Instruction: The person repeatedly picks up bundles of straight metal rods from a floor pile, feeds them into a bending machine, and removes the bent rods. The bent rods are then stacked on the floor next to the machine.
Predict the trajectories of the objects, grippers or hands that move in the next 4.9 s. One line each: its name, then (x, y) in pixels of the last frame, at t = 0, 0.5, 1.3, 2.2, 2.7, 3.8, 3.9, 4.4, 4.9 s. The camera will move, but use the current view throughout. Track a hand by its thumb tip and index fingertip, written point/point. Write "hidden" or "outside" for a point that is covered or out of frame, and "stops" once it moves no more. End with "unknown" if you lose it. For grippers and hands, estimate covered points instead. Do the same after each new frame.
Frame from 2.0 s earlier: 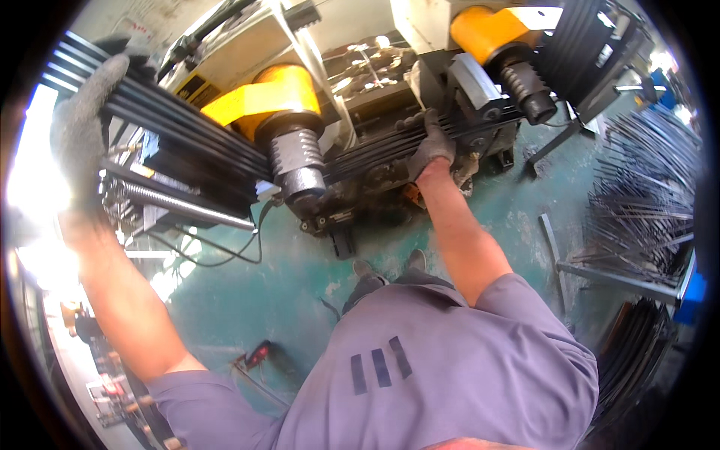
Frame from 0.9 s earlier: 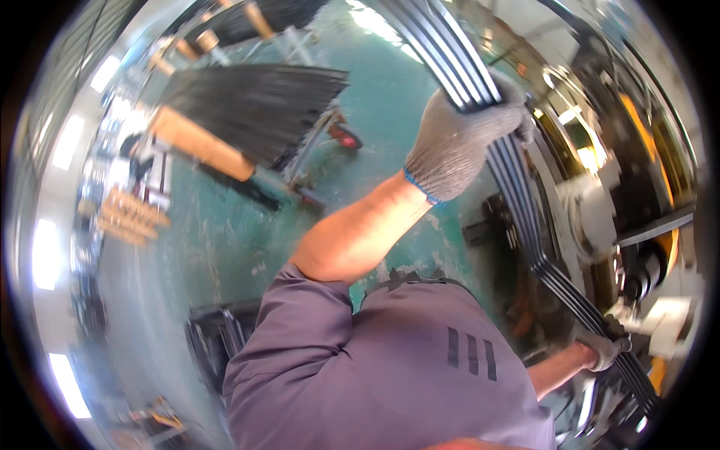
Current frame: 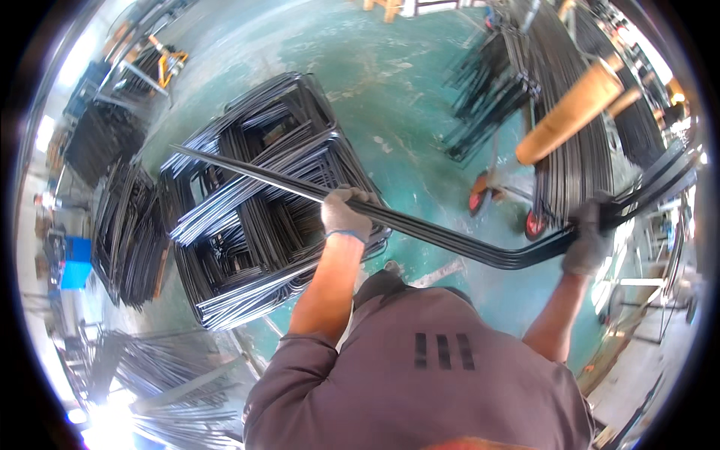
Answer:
bundle of dark metal rods: (576, 233) (400, 87) (322, 116) hidden hidden hidden hidden hidden hidden
bundle of dark metal rods: hidden hidden hidden hidden (571, 127) (583, 129) (583, 141) (557, 164) (545, 262)
left hand: (352, 193)/(348, 189) (287, 191)/(285, 187) (296, 157)/(295, 151) (400, 227)/(403, 224) (458, 180)/(458, 178) (535, 189)/(538, 190) (539, 191)/(540, 192) (555, 175)/(556, 183) (600, 197)/(598, 198)
right hand: (587, 207)/(587, 206) (398, 115)/(403, 121) (320, 123)/(331, 127) (567, 208)/(579, 209) (561, 202)/(566, 213) (568, 216)/(566, 229) (565, 233)/(562, 246) (467, 372)/(467, 384) (413, 417)/(414, 416)

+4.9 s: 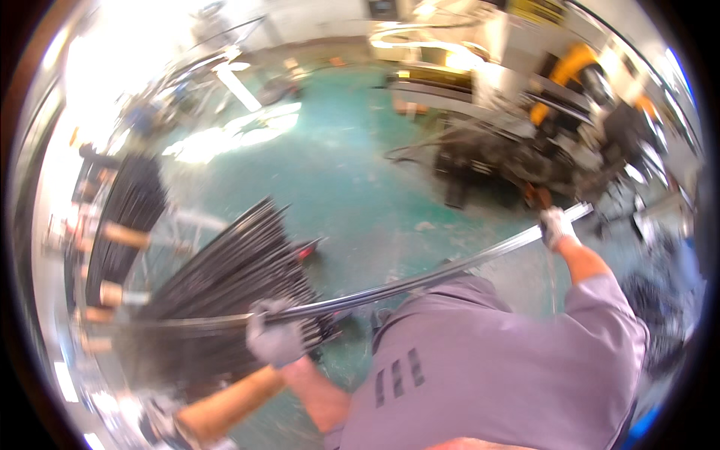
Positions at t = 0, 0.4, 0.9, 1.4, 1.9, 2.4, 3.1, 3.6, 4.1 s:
bundle of dark metal rods: (366, 297) (478, 211) (526, 166) (563, 127) (592, 121) (598, 124) (583, 127) (576, 127) (570, 136)
left hand: (258, 306)/(262, 309) (354, 192)/(357, 192) (379, 87)/(385, 82) (438, 72)/(447, 70) (422, 68)/(431, 72) (438, 67)/(445, 72) (452, 67)/(463, 68) (460, 71)/(466, 71) (423, 67)/(436, 68)
right hand: (547, 227)/(546, 226) (539, 218)/(536, 215) (605, 195)/(601, 196) (603, 140)/(602, 140) (615, 126)/(605, 146) (608, 129)/(603, 135) (602, 131)/(598, 132) (598, 131)/(597, 135) (623, 146)/(612, 152)

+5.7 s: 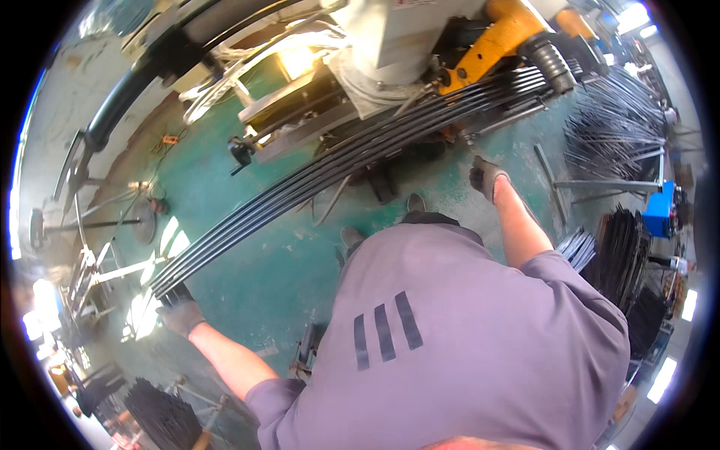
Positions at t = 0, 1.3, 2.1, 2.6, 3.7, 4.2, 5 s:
bundle of dark metal rods: (472, 99) (556, 69) (556, 69) (557, 67) (593, 78) stops
left hand: (159, 302)/(161, 283) (405, 190)/(398, 192) (401, 185)/(398, 181) (422, 129)/(406, 127) unknown
right hand: (476, 157)/(477, 165) (508, 166)/(511, 172) (523, 159)/(520, 163) (551, 48)/(544, 46) (535, 44)/(534, 48) (538, 45)/(536, 48) (535, 50)/(533, 51)

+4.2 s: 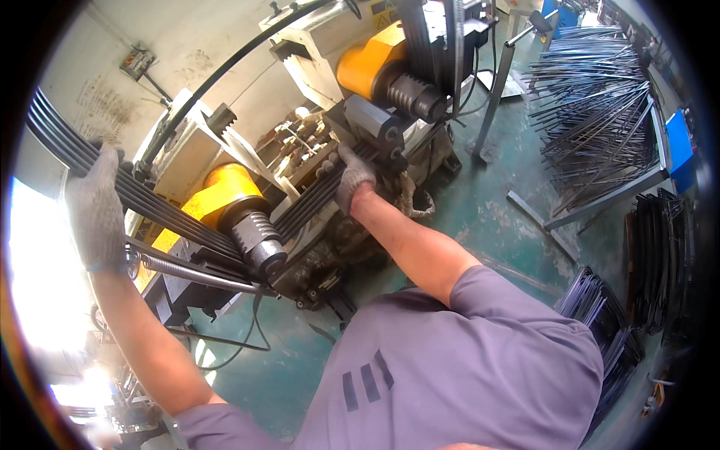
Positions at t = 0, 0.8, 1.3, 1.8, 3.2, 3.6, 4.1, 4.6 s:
bundle of dark metal rods: (319, 195) (320, 191) (320, 190) (323, 192) (312, 205) (360, 277) (309, 403) outside
left hand: (115, 148)/(111, 144) (106, 153)/(104, 143) (97, 145)/(98, 137) (109, 189)/(105, 171) (114, 211)/(107, 194) (133, 360)/(126, 352) outside (462, 446)/(462, 447)
right hand: (341, 143)/(338, 150) (341, 152)/(339, 157) (341, 153)/(339, 157) (347, 160)/(344, 163) (357, 165)/(349, 167) (405, 184)/(394, 187) (229, 238)/(238, 251) (277, 432)/(281, 428)

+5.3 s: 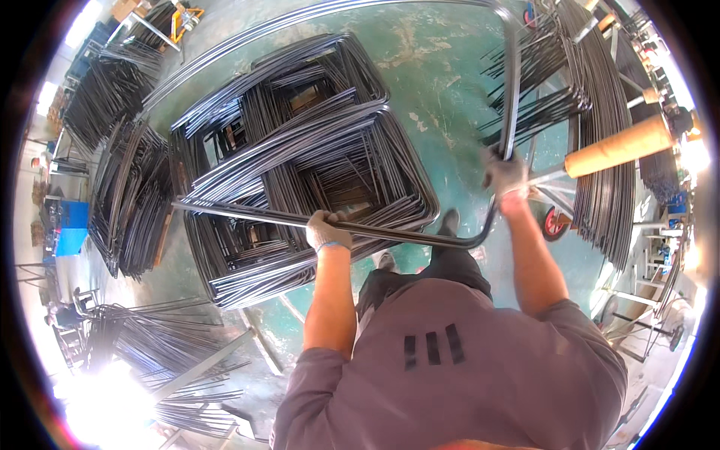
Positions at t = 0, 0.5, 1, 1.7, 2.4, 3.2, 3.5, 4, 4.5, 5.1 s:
bundle of dark metal rods: (509, 135) (409, 75) (364, 74) hidden hidden hidden hidden hidden hidden hidden
bundle of dark metal rods: hidden hidden hidden hidden (597, 139) (606, 140) (607, 170) (612, 187) (568, 258) (516, 398)
left hand: (327, 213)/(324, 219) (319, 165)/(317, 161) (317, 138)/(315, 134) (419, 151)/(417, 146) (505, 182)/(501, 179) (571, 201)/(571, 202) (585, 194)/(584, 199) (598, 188)/(597, 202) (594, 207)/(593, 211) (602, 348)/(600, 352)
right hand: (483, 152)/(487, 154) (402, 86)/(408, 90) (360, 79)/(368, 81) (501, 172)/(503, 163) (575, 204)/(578, 214) (586, 204)/(581, 214) (586, 252)/(578, 261) (569, 305)/(565, 315) (487, 375)/(481, 382) (424, 434)/(428, 434)

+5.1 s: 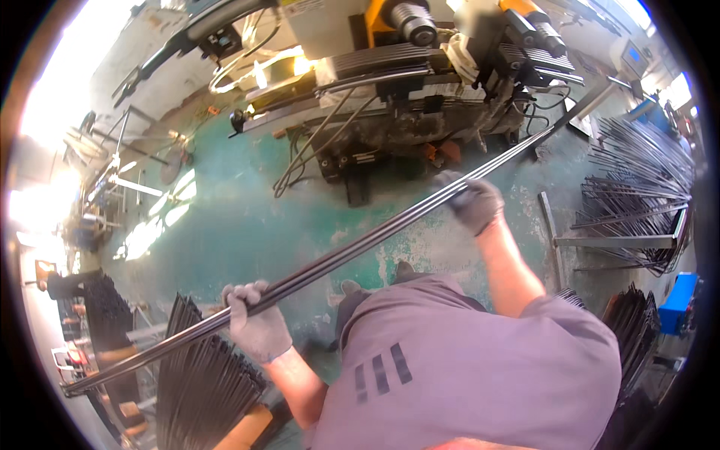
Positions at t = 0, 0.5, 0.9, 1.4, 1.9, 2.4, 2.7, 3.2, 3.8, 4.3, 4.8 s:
bundle of dark metal rods: (360, 245) (393, 132) (436, 75) (458, 61) (461, 62) (460, 63) (457, 62) (456, 67) (450, 66) (450, 69) (457, 68)
left hand: (229, 299)/(230, 290) (189, 175)/(198, 164) (252, 115)/(264, 108) (238, 110)/(250, 104) (261, 96)/(275, 89) (271, 93)/(279, 91) (260, 99)/(271, 94) (235, 109)/(243, 107) (232, 110)/(238, 108) (229, 114)/(237, 112) (243, 103)/(250, 105)
right hand: (466, 183)/(456, 173) (519, 111)/(511, 115) (471, 62)/(465, 72) (497, 54)/(491, 62) (474, 50)/(471, 56) (487, 53)/(483, 62) (478, 51)/(475, 58) (480, 55)/(480, 61) (477, 52)/(474, 58) (471, 52)/(469, 59) (480, 58)/(477, 64)

